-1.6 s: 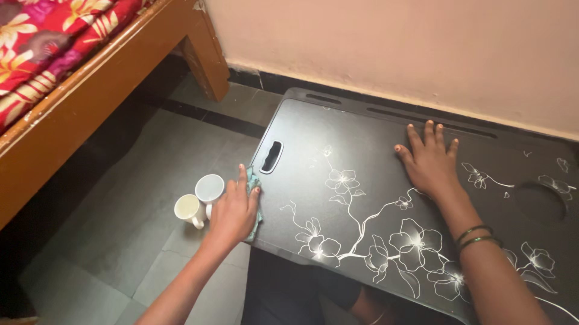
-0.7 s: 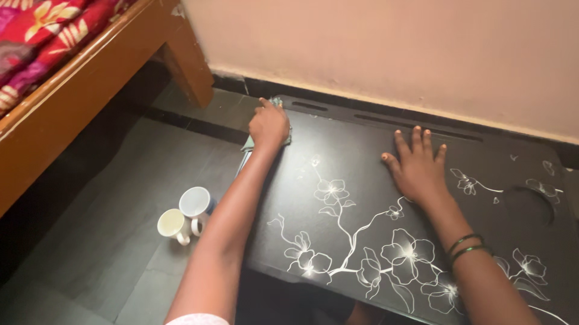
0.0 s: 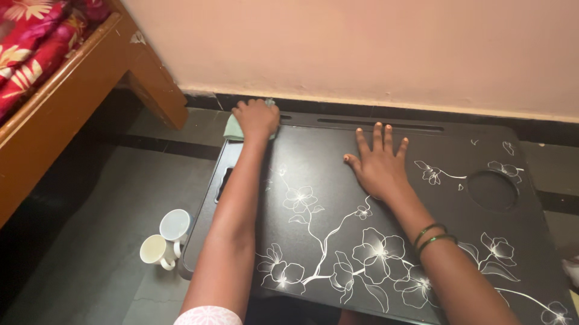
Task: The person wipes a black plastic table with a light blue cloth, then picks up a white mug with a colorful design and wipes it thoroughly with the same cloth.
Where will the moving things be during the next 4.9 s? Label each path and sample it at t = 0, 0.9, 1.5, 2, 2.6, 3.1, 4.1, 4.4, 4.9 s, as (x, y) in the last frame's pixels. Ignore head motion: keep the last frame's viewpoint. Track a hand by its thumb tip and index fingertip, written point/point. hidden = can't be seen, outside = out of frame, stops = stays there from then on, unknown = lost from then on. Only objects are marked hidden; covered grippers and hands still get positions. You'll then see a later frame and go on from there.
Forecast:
light blue cloth: (244, 125) (364, 134) (477, 141) (350, 118) (452, 125) (487, 130) (536, 256) (540, 248) (507, 154)
left hand: (273, 106)/(259, 106) (330, 109)/(326, 99) (325, 136)/(309, 113) (321, 133)/(309, 110) (323, 133)/(307, 112) (323, 132)/(307, 111) (323, 132)/(307, 111) (325, 134)/(310, 112) (330, 137)/(316, 114)
right hand: (346, 156)/(361, 129) (346, 154)/(356, 127) (452, 135)/(475, 127) (333, 117)/(343, 109) (437, 121)/(447, 110) (491, 132)/(509, 124) (539, 266)/(558, 274) (543, 258)/(560, 266) (509, 154)/(527, 142)

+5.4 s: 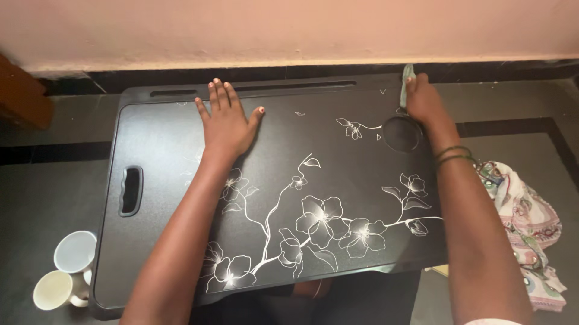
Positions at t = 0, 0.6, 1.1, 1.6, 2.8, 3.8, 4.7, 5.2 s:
light blue cloth: (408, 85) (448, 183) (450, 188) (424, 113) (455, 185) (424, 108) (427, 124) (417, 109)
right hand: (410, 77)/(416, 83) (449, 183)/(456, 177) (451, 186)/(457, 182) (427, 106)/(430, 111) (454, 182)/(457, 181) (426, 100)/(427, 108) (430, 115)/(430, 119) (420, 99)/(420, 112)

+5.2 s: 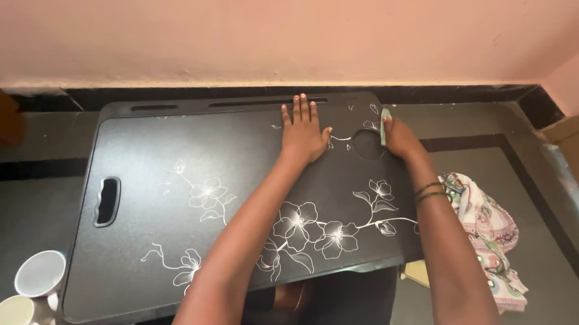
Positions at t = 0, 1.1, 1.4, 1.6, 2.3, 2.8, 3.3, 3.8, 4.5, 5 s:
light blue cloth: (385, 125) (378, 106) (381, 112) (385, 122) (414, 195) (417, 204) (394, 147) (383, 115) (376, 107) (387, 126)
right hand: (386, 116)/(387, 128) (381, 97)/(382, 110) (384, 103)/(383, 110) (388, 115)/(387, 123) (416, 192)/(420, 193) (419, 200)/(424, 199) (397, 138)/(401, 146) (385, 108)/(387, 118) (378, 101)/(382, 109) (389, 119)/(389, 128)

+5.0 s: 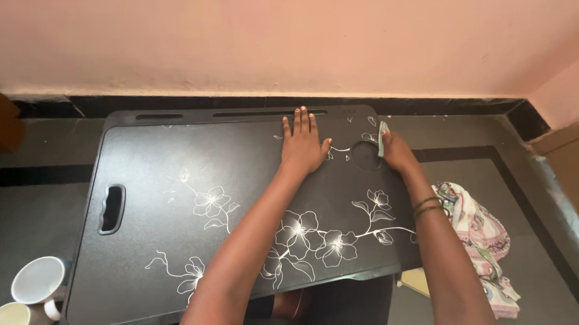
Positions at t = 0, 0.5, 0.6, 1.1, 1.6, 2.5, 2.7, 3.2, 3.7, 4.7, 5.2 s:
light blue cloth: (383, 137) (405, 193) (411, 208) (407, 200) (388, 156) (375, 122) (383, 141) (409, 206) (391, 163) (355, 104) (353, 106)
right hand: (385, 131)/(385, 139) (407, 189)/(410, 195) (415, 202)/(415, 206) (410, 196)/(413, 202) (390, 146)/(392, 156) (377, 114)/(377, 124) (385, 135)/(385, 143) (411, 200)/(410, 204) (393, 155)/(394, 158) (360, 102)/(360, 102) (350, 105)/(351, 102)

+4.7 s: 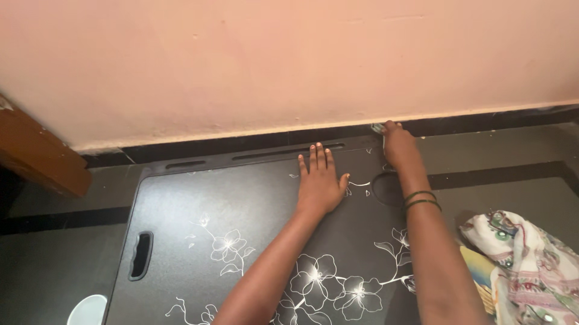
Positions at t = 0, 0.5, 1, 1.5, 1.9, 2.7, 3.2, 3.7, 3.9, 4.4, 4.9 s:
light blue cloth: (380, 132) (379, 134) (318, 152) (319, 178) (284, 176) (264, 226) (213, 297) (173, 242) (180, 206) (171, 191) (156, 221)
left hand: (346, 175)/(324, 149) (345, 169)/(322, 147) (328, 157)/(324, 137) (331, 170)/(309, 143) (295, 170)/(264, 145) (274, 222)/(242, 190) (219, 296)/(185, 258) (181, 234)/(140, 215) (186, 198)/(149, 182) (168, 185)/(136, 172) (133, 233)/(128, 218)
right hand: (386, 129)/(386, 128) (375, 133)/(376, 130) (302, 164)/(298, 145) (342, 133)/(336, 137) (330, 146)/(332, 143) (326, 151)/(328, 143) stops

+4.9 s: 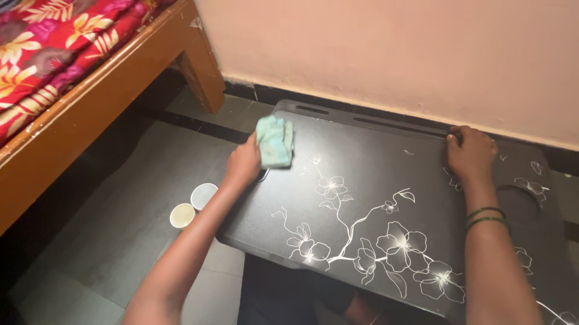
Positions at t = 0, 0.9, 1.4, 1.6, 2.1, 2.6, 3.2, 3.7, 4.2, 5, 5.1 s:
light blue cloth: (274, 142) (257, 165) (280, 116) (287, 103) (289, 98) (270, 132) (247, 180) (266, 142) (277, 110) (267, 144) (258, 159)
left hand: (257, 144)/(256, 132) (267, 173)/(237, 155) (293, 118)/(264, 111) (298, 103)/(277, 103) (295, 99)/(279, 101) (268, 137)/(254, 124) (251, 193)/(229, 174) (271, 149)/(248, 135) (281, 113)/(268, 116) (264, 152)/(255, 131) (255, 168)/(245, 146)
right hand: (450, 136)/(453, 131) (448, 133)/(451, 131) (453, 135)/(456, 132) (452, 137)/(456, 135) (343, 159)/(353, 132) (324, 164)/(329, 138) stops

